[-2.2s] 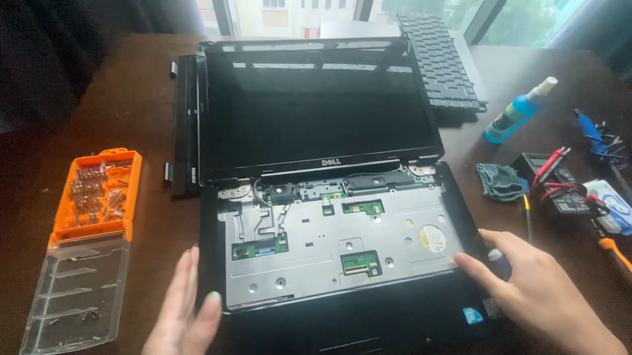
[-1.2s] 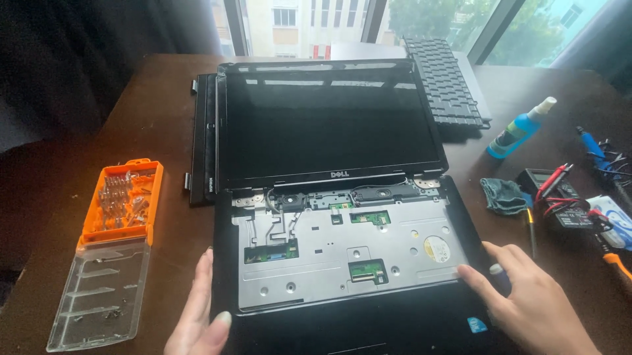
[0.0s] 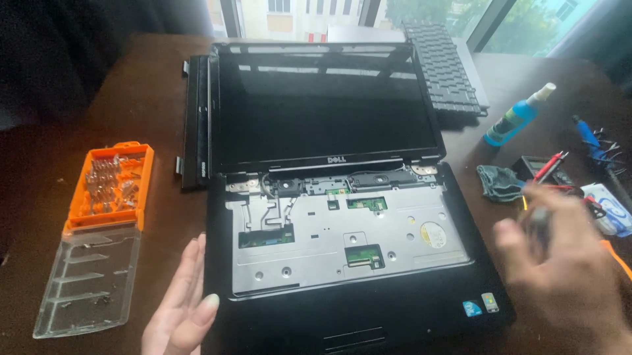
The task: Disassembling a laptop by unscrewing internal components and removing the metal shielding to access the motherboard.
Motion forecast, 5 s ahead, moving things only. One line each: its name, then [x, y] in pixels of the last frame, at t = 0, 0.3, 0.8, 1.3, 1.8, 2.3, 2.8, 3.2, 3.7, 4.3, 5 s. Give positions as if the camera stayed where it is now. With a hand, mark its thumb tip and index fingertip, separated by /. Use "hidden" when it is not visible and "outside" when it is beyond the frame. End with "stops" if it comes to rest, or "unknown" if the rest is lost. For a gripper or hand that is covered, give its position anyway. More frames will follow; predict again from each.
blue-handled screwdriver: [537, 227] [479, 153] [428, 160] [429, 163] [430, 162] [427, 164] stops
left hand: [215, 300]/[197, 245] [198, 302]/[196, 247] [163, 287]/[201, 242] [164, 292]/[201, 243] [168, 287]/[205, 241] [174, 280]/[207, 240] [171, 283]/[205, 240] [166, 285]/[206, 241] [166, 284]/[206, 240] [166, 286]/[204, 241] [161, 284]/[204, 241]
right hand: [509, 227]/[529, 186] [455, 162]/[473, 119] [413, 147]/[434, 126] [422, 145]/[437, 129] [423, 146]/[440, 126] [419, 150]/[438, 138] [426, 145]/[438, 130] [421, 148]/[431, 136] [426, 143]/[436, 132] stops

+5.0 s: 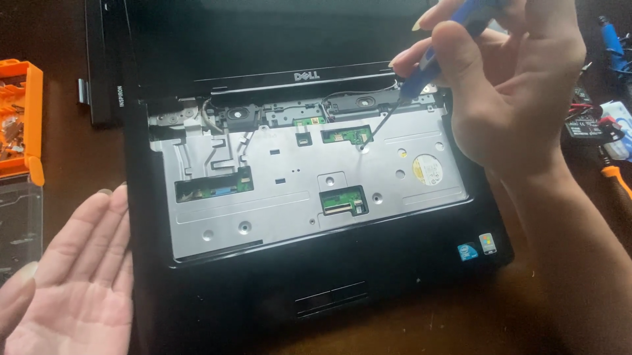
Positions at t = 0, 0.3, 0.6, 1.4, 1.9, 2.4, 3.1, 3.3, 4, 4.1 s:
blue-handled screwdriver: [430, 65] [427, 65] [409, 65] [410, 67] [415, 60] [412, 64] [429, 69] [419, 54] [423, 68] [428, 65]
left hand: [38, 262]/[101, 196] [41, 266]/[100, 196] [44, 258]/[95, 192] [1, 267]/[71, 197] outside/[69, 198] [9, 266]/[73, 195] [34, 255]/[99, 187] [32, 258]/[96, 186] [24, 257]/[93, 188] [24, 253]/[94, 187]
right hand: [439, 18]/[454, 0] [432, 23]/outside outside/[424, 25] [405, 32]/[416, 9] [418, 22]/[429, 1] [419, 18]/outside outside/[474, 35] [398, 26]/outside [438, 4]/[472, 39] outside/[480, 44]

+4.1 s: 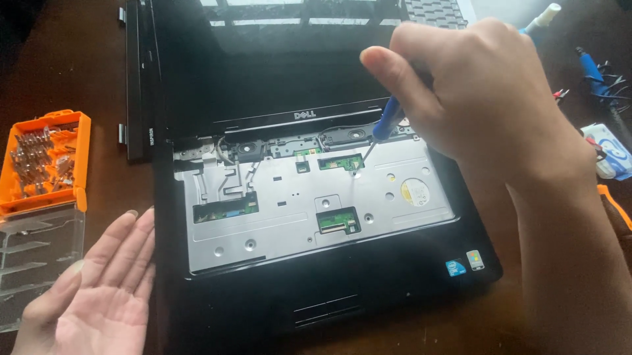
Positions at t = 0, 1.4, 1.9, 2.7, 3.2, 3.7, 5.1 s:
blue-handled screwdriver: [393, 110] [381, 119] [380, 121] stops
right hand: [377, 54]/[431, 93] [369, 73]/[376, 67] [397, 104]/[395, 74] [393, 99]/[377, 74] [357, 66]/[413, 94] [351, 71]/[415, 95] [400, 106]/[374, 73]

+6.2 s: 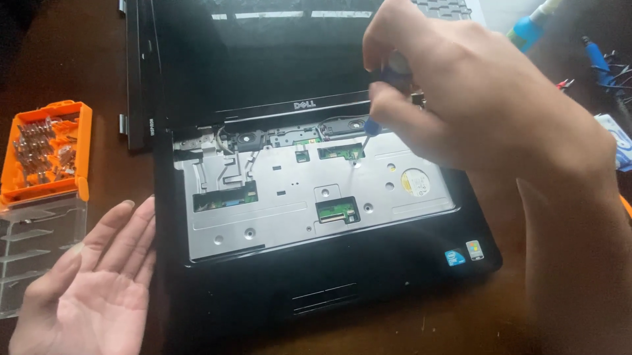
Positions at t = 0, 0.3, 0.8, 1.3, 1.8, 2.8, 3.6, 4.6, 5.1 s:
blue-handled screwdriver: [377, 114] [378, 109] [377, 117] [383, 118] [389, 108] [404, 101] [414, 93] [348, 143] hidden
tiny screw: [357, 165] [359, 164] [358, 165] [359, 165] [359, 166] [355, 166] [355, 156] [249, 242] hidden
left hand: [76, 250]/[126, 204] [80, 245]/[127, 203] [76, 248]/[127, 204] [80, 246]/[127, 204] [76, 247]/[126, 204] [94, 263]/[126, 208] [102, 262]/[132, 210] [246, 254]/[255, 242] [4, 290]/outside
right hand: [386, 89]/[381, 63] [369, 66]/[385, 63] [400, 94]/[390, 68] [347, 100]/[387, 105] [367, 74]/[406, 83] [405, 58]/[407, 71] [419, 42]/[423, 58] [352, 64]/[362, 76] unknown

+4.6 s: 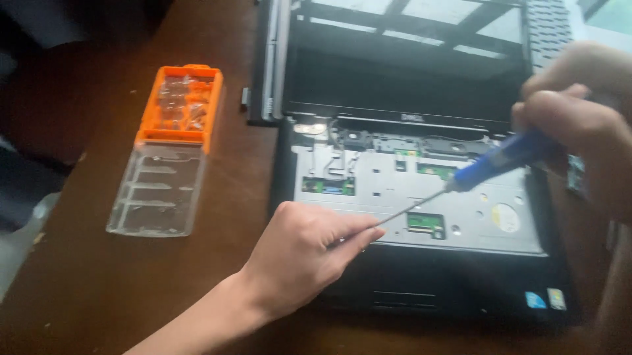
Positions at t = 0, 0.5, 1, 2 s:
blue-handled screwdriver: [494, 163] hidden hidden [577, 283]
left hand: [379, 235]/[383, 227] [160, 209]/[160, 194] [165, 212]/[159, 192] [312, 227]/[261, 179]

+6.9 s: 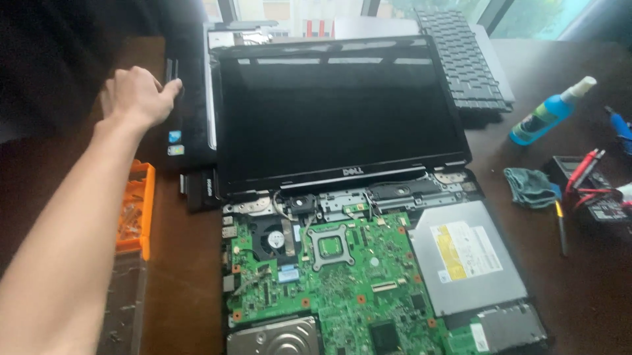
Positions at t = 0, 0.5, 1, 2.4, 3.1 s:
blue-handled screwdriver: hidden hidden [587, 281] [544, 299] [553, 300]
black palm rest cover with metal shielding: [193, 89] [209, 132] [209, 132] hidden hidden
left hand: [181, 82]/[161, 110] [185, 111]/[139, 81] [289, 291]/[255, 224] [287, 295]/[264, 233] [288, 294]/[266, 233]

